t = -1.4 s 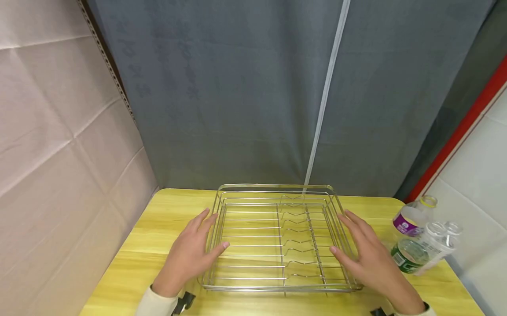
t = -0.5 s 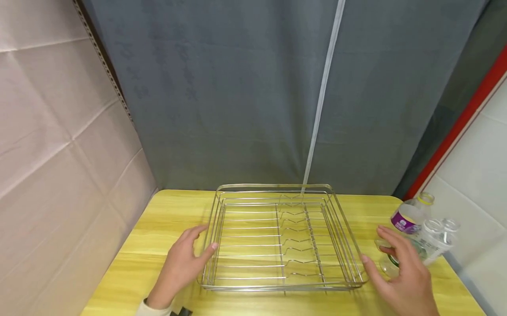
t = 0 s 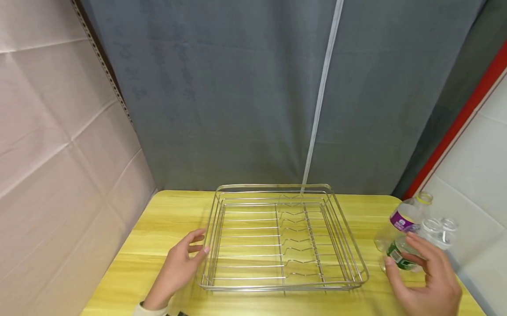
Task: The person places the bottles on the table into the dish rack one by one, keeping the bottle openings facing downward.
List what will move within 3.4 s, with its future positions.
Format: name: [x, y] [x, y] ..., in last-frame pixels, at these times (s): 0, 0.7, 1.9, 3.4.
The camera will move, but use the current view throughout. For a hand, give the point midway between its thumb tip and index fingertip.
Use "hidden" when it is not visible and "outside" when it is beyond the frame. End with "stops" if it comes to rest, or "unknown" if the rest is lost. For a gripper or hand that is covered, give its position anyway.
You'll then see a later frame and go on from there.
right hand: [403, 247] [447, 251] [455, 242] [447, 239]

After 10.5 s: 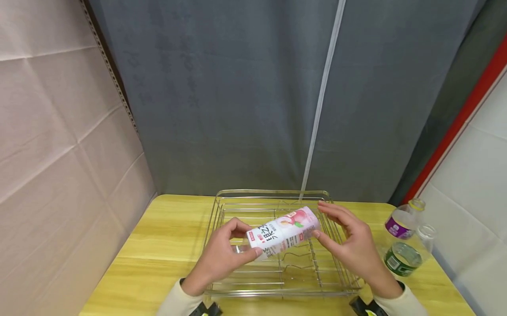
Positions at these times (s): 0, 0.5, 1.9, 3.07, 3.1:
clear bottle with pink and white peach label: [278, 234] [275, 227] [284, 229] [268, 212] [268, 211]
left hand: [257, 245] [253, 239] [265, 249] [218, 231] [218, 231]
right hand: [317, 223] [312, 221] [306, 217] [284, 192] [284, 192]

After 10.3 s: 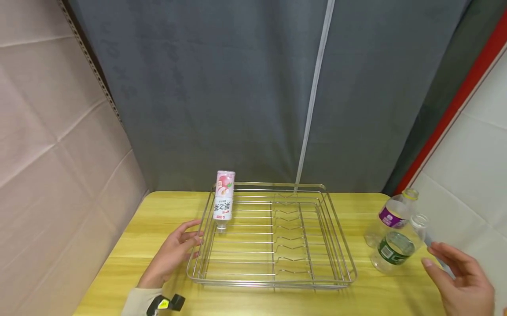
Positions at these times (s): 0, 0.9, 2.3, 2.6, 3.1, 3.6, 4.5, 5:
clear bottle with green label: [398, 245] [398, 244] [395, 238] [388, 235] [371, 231] [345, 229] [304, 243] [292, 257]
left hand: [198, 230] [198, 230] [195, 229] [191, 225] [197, 224] [215, 230] [251, 238] [266, 250]
right hand: [436, 253] [407, 246] [400, 240] [393, 236] [375, 230] [346, 231] [304, 246] [290, 261]

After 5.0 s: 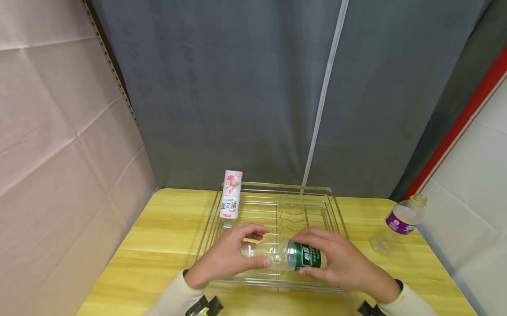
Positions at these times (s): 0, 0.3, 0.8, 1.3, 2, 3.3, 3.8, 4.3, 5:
clear bottle with green label: [296, 255] [294, 258] [294, 258] [295, 256] [283, 242] [282, 229] [283, 230] [281, 227] [275, 220]
left hand: [271, 248] [276, 253] [281, 260] [280, 258] [266, 247] [265, 240] [269, 243] [267, 241] [258, 237]
right hand: [294, 260] [290, 263] [291, 264] [293, 260] [313, 230] [309, 220] [307, 219] [304, 212] [296, 199]

